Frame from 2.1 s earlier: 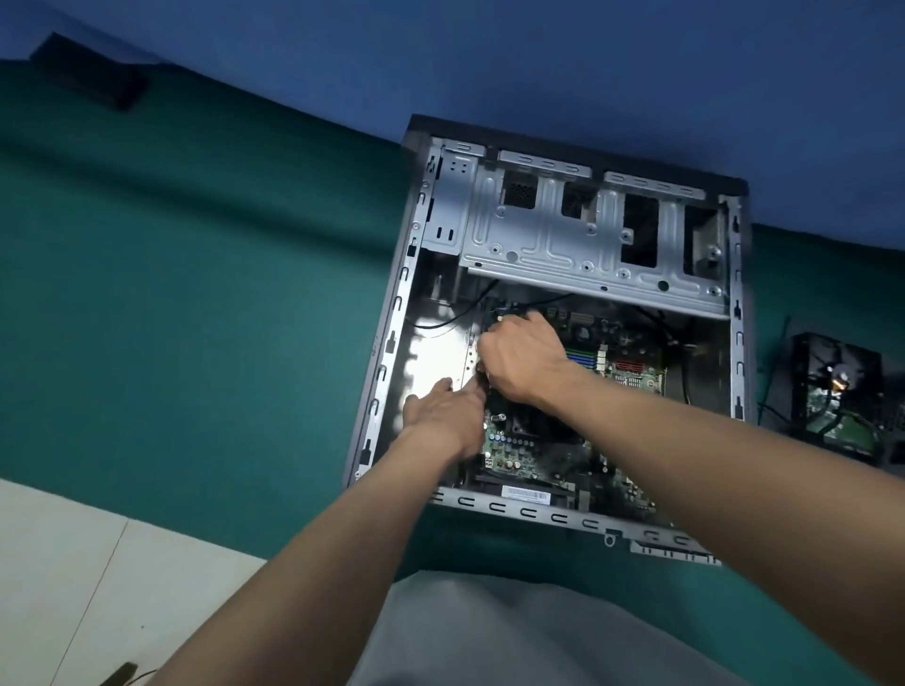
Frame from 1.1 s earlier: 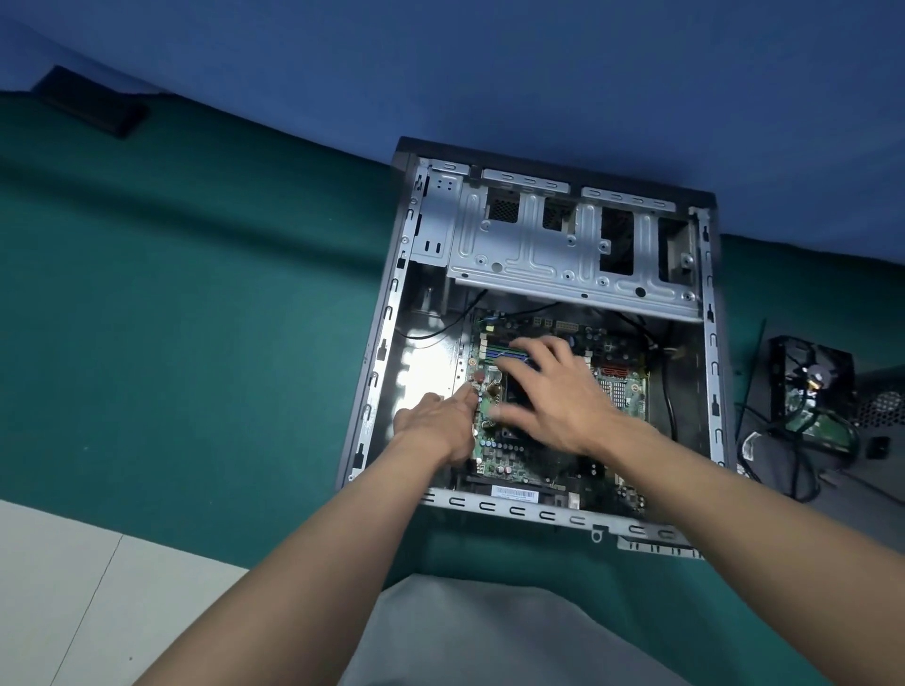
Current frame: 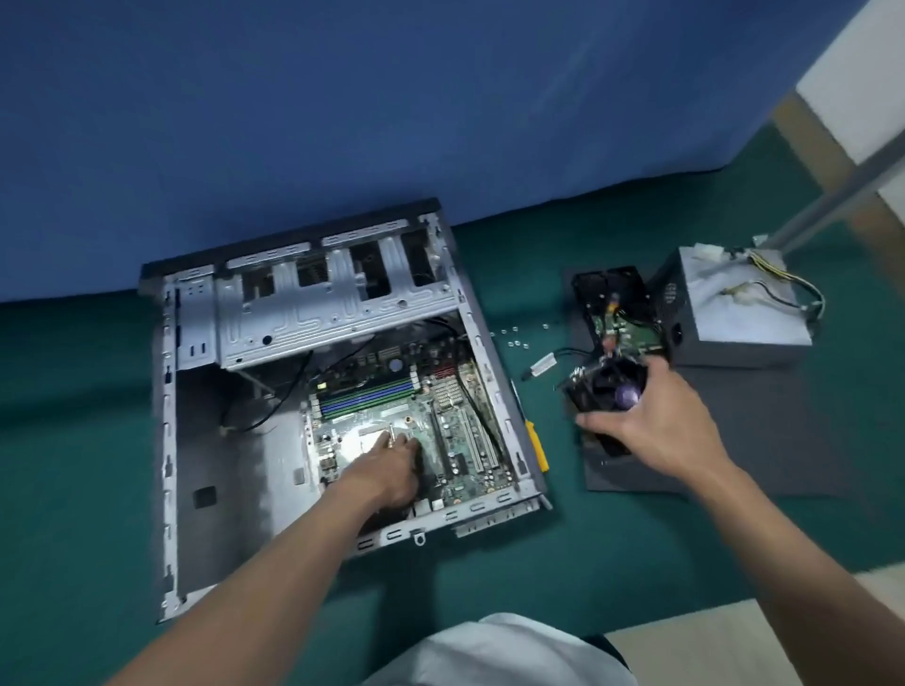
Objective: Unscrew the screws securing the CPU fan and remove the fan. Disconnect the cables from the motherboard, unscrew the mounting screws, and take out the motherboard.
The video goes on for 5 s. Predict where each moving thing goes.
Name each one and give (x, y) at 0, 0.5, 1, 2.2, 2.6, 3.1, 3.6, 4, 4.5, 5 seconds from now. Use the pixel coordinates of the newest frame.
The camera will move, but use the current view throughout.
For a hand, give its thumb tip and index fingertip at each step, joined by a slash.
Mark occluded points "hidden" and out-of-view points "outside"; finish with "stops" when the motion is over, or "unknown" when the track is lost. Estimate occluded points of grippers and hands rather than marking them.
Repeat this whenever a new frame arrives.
black CPU cooler fan with purple label: (617, 399) (624, 419) (633, 410) stops
black cable with orange connector: (474, 403) (474, 403) (474, 403) hidden (458, 392) (399, 416) (423, 421) stops
left hand: (400, 473)/(417, 432) (400, 479)/(416, 434) (417, 457)/(422, 441) (480, 442)/(489, 441) (441, 431)/(448, 427) (329, 458)/(340, 442) (455, 449)/(435, 460) (438, 470)/(428, 461) (447, 479)/(439, 469) (445, 474)/(438, 472)
right hand: (575, 416)/(633, 369) (585, 429)/(654, 408) (573, 402)/(668, 353) (479, 366)/(497, 387) stops

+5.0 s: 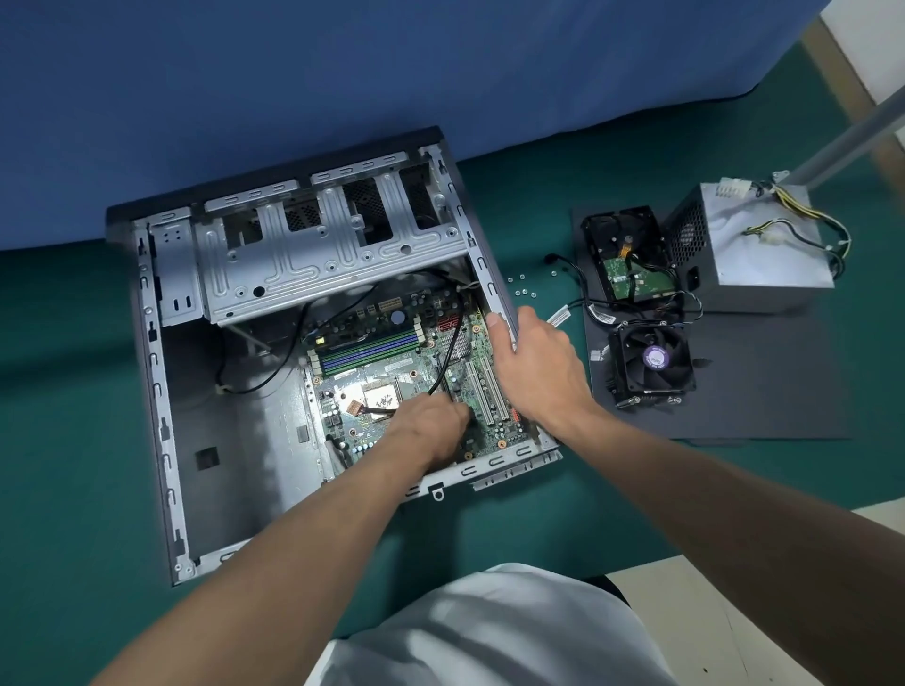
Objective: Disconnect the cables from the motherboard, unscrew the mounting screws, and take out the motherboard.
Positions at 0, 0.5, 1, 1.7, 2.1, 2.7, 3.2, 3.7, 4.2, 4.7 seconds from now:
black cable with yellow connector: (448, 359) (450, 354) (453, 331) hidden hidden hidden hidden hidden hidden hidden
left hand: (455, 428)/(448, 426) (459, 432)/(447, 428) (456, 347)/(440, 341) (479, 307)/(466, 300) (472, 303)/(471, 299) (469, 303)/(469, 320) (451, 301)/(451, 301) (445, 391)/(421, 390) (464, 329)/(478, 278) (452, 277)/(452, 276)
right hand: (493, 314)/(512, 336) (493, 313)/(511, 335) (492, 278)/(496, 309) (483, 264)/(498, 308) stops

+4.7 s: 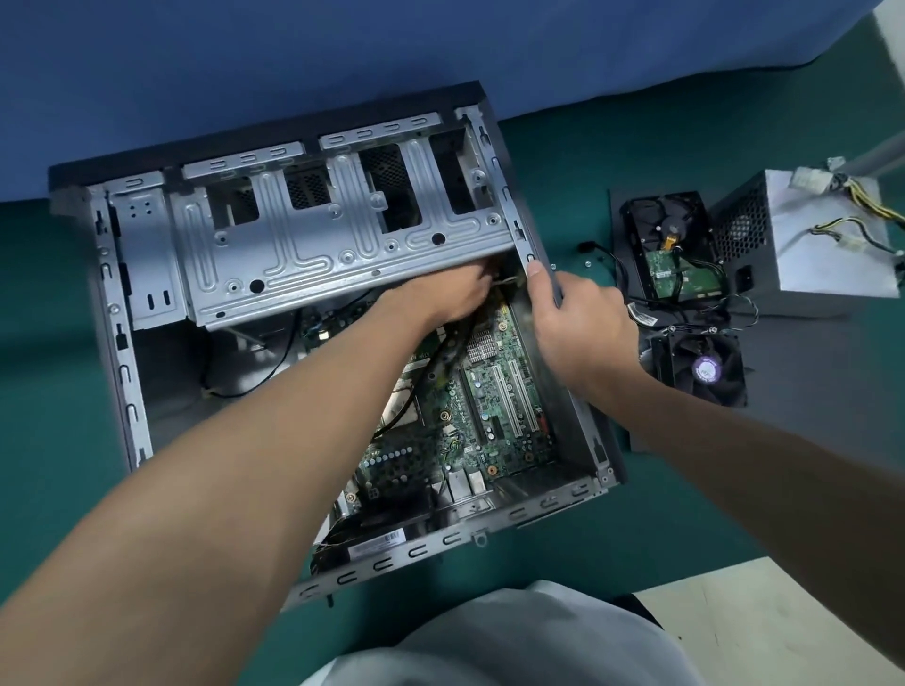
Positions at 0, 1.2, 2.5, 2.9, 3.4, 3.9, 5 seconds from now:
left hand: (481, 267)/(479, 265) (480, 293)/(475, 304) (473, 284)/(485, 275) (469, 289)/(468, 283) (483, 253)/(485, 245) (484, 263)/(488, 243) (391, 374)/(365, 357)
right hand: (534, 259)/(547, 317) (532, 259)/(551, 314) (532, 258)/(552, 313) (532, 257)/(552, 315) (534, 258)/(556, 316) (534, 257)/(555, 315) (540, 259)/(560, 278)

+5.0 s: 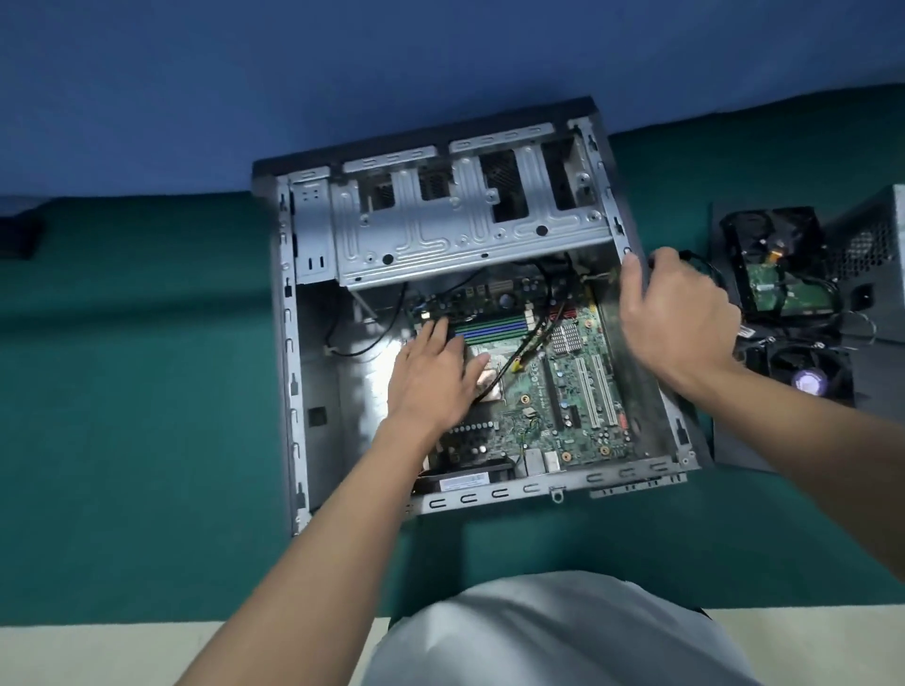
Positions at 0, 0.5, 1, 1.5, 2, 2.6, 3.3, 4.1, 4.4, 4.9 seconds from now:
green RAM stick: (489, 320) (489, 320) (489, 320) (489, 320) (489, 320) (489, 320) (486, 330) (473, 331) (469, 323) (643, 257)
left hand: (485, 350)/(460, 337) (454, 390)/(421, 329) (445, 391)/(418, 324) (443, 388)/(416, 326) (441, 395)/(416, 325) (452, 381)/(431, 323) (412, 322)/(415, 332) (424, 339)/(411, 337) (455, 366)/(446, 364) (536, 403)/(519, 358)
right hand: (637, 251)/(655, 274) (441, 332)/(423, 301) (425, 313)/(424, 318) (422, 319)/(431, 327) (458, 318)/(467, 320) (588, 360)/(590, 350) (549, 309)/(552, 311) (505, 319)/(503, 304) (526, 309)/(513, 301) (706, 314)/(701, 303)

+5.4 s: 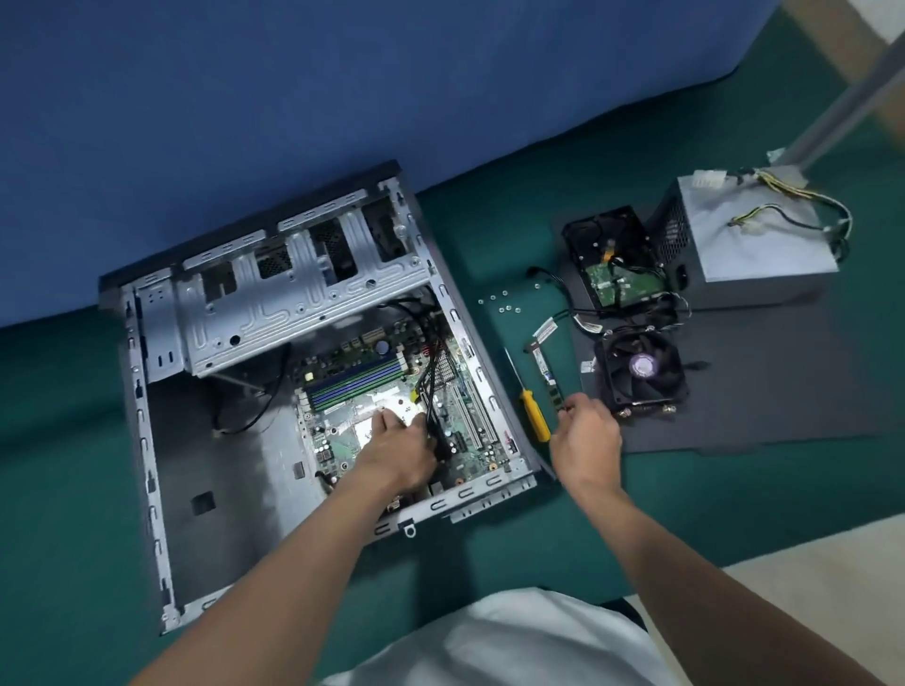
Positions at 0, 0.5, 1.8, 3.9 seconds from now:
green RAM stick: (547, 375) (550, 374) (485, 384) hidden
left hand: (426, 443)/(417, 406) (429, 440)/(419, 410) (321, 432)/(303, 403) (317, 445)/(296, 399)
right hand: (568, 415)/(567, 406) (561, 454)/(548, 403) (355, 384)/(360, 380) (276, 345)/(282, 357)

